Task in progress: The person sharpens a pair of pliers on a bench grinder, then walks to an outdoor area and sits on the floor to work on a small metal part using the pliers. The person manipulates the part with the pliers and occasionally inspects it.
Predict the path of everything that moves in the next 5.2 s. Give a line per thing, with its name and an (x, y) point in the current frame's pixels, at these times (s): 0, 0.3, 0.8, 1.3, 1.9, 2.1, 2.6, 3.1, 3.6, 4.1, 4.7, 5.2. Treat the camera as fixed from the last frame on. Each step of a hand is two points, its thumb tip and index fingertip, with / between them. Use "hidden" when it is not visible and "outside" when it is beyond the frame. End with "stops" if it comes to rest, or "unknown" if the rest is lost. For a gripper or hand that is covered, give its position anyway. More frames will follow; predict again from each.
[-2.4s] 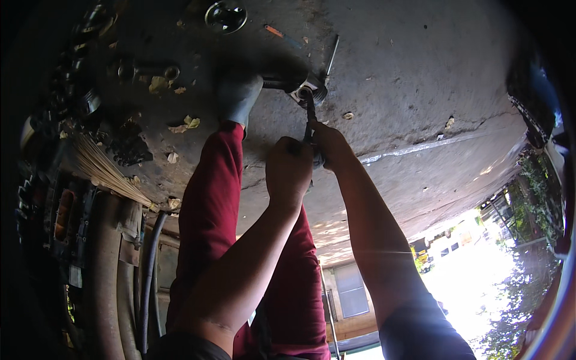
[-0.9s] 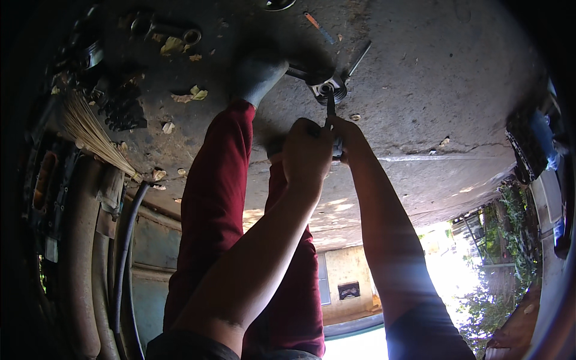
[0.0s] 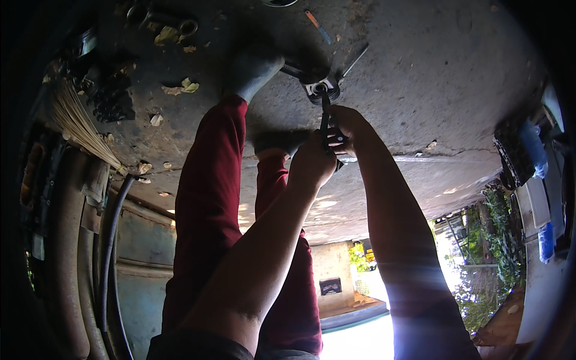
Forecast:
dark grey-green rag: (337, 164) (336, 154) (322, 146) (320, 164) (318, 158) (321, 158) (313, 158) (317, 156) (314, 156) (308, 160) (322, 152) (325, 150)
left hand: (330, 148)/(328, 136) (328, 149)/(322, 142) (329, 130)/(311, 119) (327, 138)/(320, 133) (318, 132)/(320, 132) (323, 132)/(322, 131) (320, 134)/(320, 135) (325, 131)/(319, 136) (319, 132)/(315, 134) (315, 135)/(313, 137) (326, 123)/(318, 128) (327, 122)/(315, 128)
right hand: (324, 103)/(324, 121) (324, 112)/(317, 128) (326, 113)/(322, 120) (328, 122)/(325, 128) (321, 118)/(317, 123) (324, 118)/(320, 123) (319, 119)/(318, 126) (326, 111)/(324, 120) (321, 112)/(320, 126) (319, 117)/(315, 133) (326, 106)/(321, 119) (325, 104)/(322, 118)

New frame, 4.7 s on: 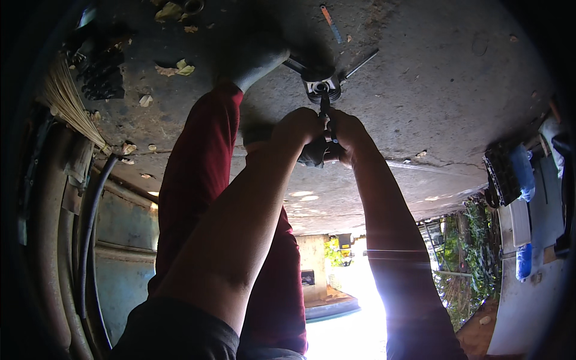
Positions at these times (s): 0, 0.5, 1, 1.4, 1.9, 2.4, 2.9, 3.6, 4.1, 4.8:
teal-handled needle-nose pliers: (325, 110) (326, 107) (327, 106) (325, 106) (326, 137) (362, 205) (399, 293) (350, 293) (345, 319) outside
dark grey-green rag: (314, 152) (317, 150) (313, 145) (306, 143) (326, 172) (358, 219) (400, 291) (326, 340) outside outside
left hand: (323, 123)/(313, 126) (323, 122)/(310, 126) (324, 117)/(315, 123) (314, 115)/(313, 121) (207, 55)/(213, 51) (241, 10)/(236, 3) (419, 305)/(431, 282) (322, 339)/(339, 337) outside outside
right hand: (326, 107)/(319, 119) (326, 104)/(319, 118) (326, 105)/(320, 119) (322, 114)/(317, 121) (297, 135)/(290, 136) (341, 215)/(338, 206) (366, 299)/(351, 297) (338, 304)/(334, 299) (326, 334)/(335, 324) outside

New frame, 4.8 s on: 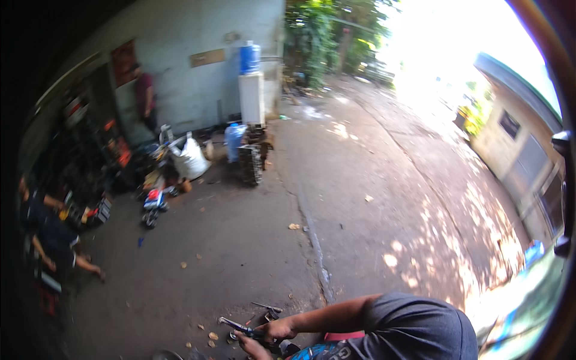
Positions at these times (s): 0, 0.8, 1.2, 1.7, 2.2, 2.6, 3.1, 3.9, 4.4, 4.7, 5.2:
teal-handled needle-nose pliers: (248, 331) (274, 305) (294, 302) (279, 326) (286, 331) (277, 323) (267, 315) (269, 321) stops
dark grey-green rag: (266, 341) (255, 326) (263, 344) (273, 352) (280, 357) (289, 354) stops
left hand: (232, 333)/(241, 328) (241, 322)/(244, 321) (262, 346)/(253, 350) outside outside/(286, 357) (295, 359)/(295, 354) outside/(295, 357) stops
right hand: (271, 345)/(251, 340) (283, 302)/(285, 310) (304, 311)/(301, 309) (302, 335)/(296, 334) (308, 332)/(305, 331) (300, 331)/(300, 331) (282, 326)/(278, 315) (295, 340)/(290, 337) stops

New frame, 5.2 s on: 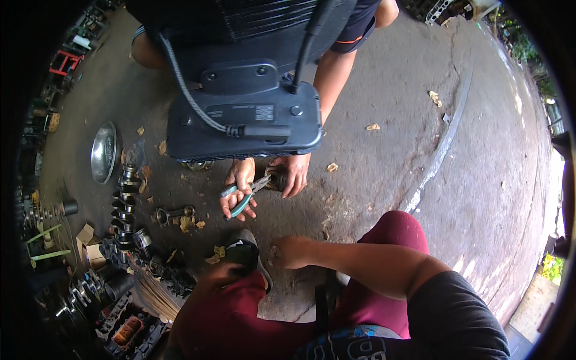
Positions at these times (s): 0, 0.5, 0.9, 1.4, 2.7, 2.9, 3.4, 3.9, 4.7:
piston with connecting rod: (274, 179) (259, 186) (246, 191) (231, 198) (235, 204) (238, 200) (271, 180) (274, 182) (241, 199)
left hand: (239, 278)/(242, 267) (212, 243)/(210, 233) (217, 206)/(215, 198) (223, 197)/(222, 189) (225, 203)/(222, 195) (224, 204)/(222, 197) (226, 201)/(224, 194) stops
right hand: (271, 264)/(274, 248) (273, 261)/(278, 244) (278, 261)/(283, 243) (283, 257)/(290, 242) (281, 259)/(287, 243) (282, 258)/(287, 242) (284, 256)/(290, 240) stops

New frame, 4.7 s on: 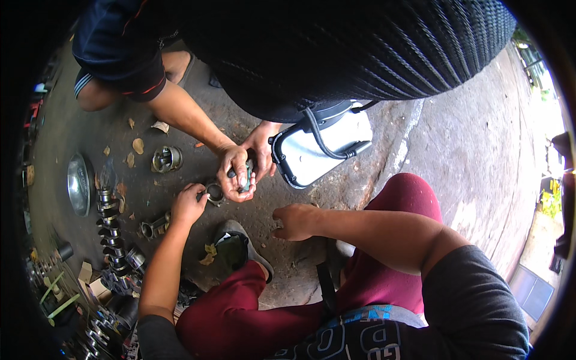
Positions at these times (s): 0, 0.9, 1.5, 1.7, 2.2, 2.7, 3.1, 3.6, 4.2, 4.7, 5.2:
teal-handled needle-nose pliers: (247, 173) (247, 173) (247, 173) (247, 173) (247, 173) (247, 173) (247, 173) (247, 173) (247, 173) (247, 173) (200, 125)
piston with connecting rod: (219, 190) (247, 162) (249, 161) (249, 161) (252, 160) (253, 160) (247, 171) (238, 168) stops
left hand: (207, 195)/(203, 188) (208, 193)/(204, 188) (207, 193)/(205, 188) (207, 193)/(204, 187) (209, 193)/(206, 187) (210, 193)/(206, 186) (210, 193)/(207, 187) (210, 193)/(207, 186) (210, 195)/(206, 190) (216, 153)/(216, 139) (228, 138)/(233, 118)
right hand: (274, 237)/(278, 219) (272, 235)/(276, 218) (272, 236)/(276, 218) (272, 235)/(276, 217) (272, 235)/(277, 217) (272, 234)/(277, 216) (273, 233)/(278, 215) (272, 232)/(277, 215) (274, 233)/(278, 215) (287, 220)/(294, 204) (289, 221)/(296, 204)

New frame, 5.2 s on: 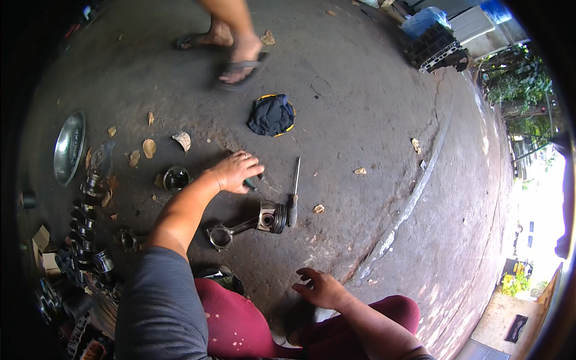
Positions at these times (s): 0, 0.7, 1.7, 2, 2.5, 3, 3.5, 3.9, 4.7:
teal-handled needle-nose pliers: (249, 178) (486, 274) (495, 249) (480, 231) (479, 263) (477, 264) (475, 252) (465, 237) (491, 257)
left hand: (247, 186)/(260, 169) (469, 224)/(473, 172) (432, 230)/(424, 241) (439, 247)/(444, 232) (454, 275)/(471, 274) (465, 271)/(478, 266) (457, 284)/(473, 278) (439, 293)/(457, 281) (436, 270)/(447, 266)
right hand: (295, 287)/(300, 272) (484, 179)/(467, 163) (521, 225)/(520, 214) (500, 219)/(491, 201) (457, 204)/(424, 185) (443, 207)/(424, 203) (465, 205)/(448, 196) (500, 223)/(492, 202) (514, 249)/(515, 213)

